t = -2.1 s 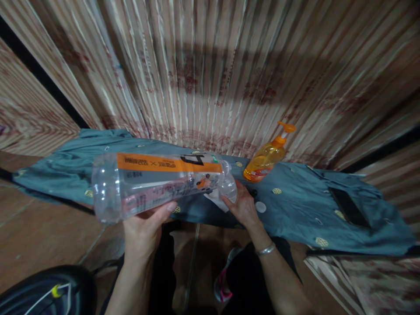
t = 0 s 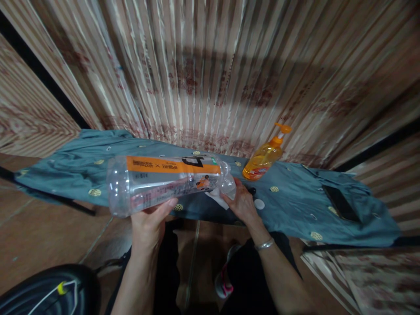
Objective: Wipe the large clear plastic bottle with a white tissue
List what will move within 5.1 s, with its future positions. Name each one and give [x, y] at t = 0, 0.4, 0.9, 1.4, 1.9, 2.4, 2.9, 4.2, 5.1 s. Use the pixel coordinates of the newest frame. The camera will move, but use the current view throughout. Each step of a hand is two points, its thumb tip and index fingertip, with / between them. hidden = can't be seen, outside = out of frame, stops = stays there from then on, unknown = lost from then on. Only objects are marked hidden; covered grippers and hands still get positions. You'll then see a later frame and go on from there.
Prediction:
large clear plastic bottle with orange label: [167, 181] [166, 183] [164, 183] [162, 183] [162, 184] [162, 184] [161, 184] [152, 184] [152, 182]
left hand: [178, 194]/[168, 182] [179, 195]/[164, 176] [177, 198]/[163, 188] [176, 200]/[159, 202] [175, 200]/[161, 192] [175, 199]/[164, 191] [175, 199]/[163, 192] [176, 196]/[157, 174] [177, 195]/[157, 171]

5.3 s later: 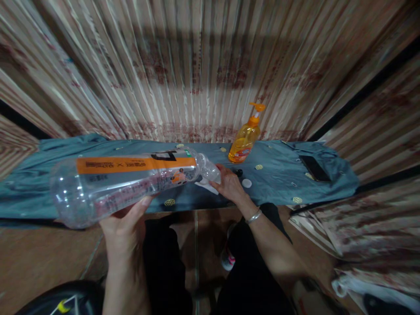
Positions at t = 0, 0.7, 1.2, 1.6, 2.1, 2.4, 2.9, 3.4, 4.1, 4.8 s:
large clear plastic bottle with orange label: [129, 182] [131, 182] [132, 181] [132, 182] [132, 181] [132, 181] [134, 178] [134, 178] [139, 176] [139, 178]
left hand: [164, 191]/[137, 176] [161, 192]/[138, 182] [160, 191]/[137, 179] [160, 190]/[135, 173] [158, 190]/[133, 172] [159, 191]/[136, 172] stops

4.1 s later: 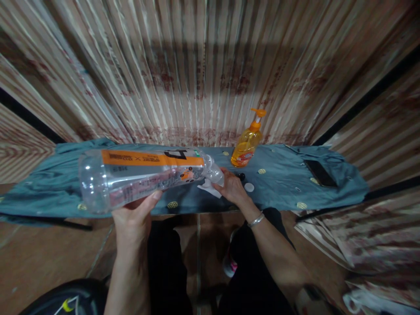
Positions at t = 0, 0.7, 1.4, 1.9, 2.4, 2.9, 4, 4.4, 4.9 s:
left hand: [167, 187]/[148, 169] [166, 187]/[146, 170] [167, 188]/[148, 175] [165, 189]/[145, 175] [166, 188]/[142, 169] [164, 189]/[144, 172] [166, 189]/[146, 179] stops

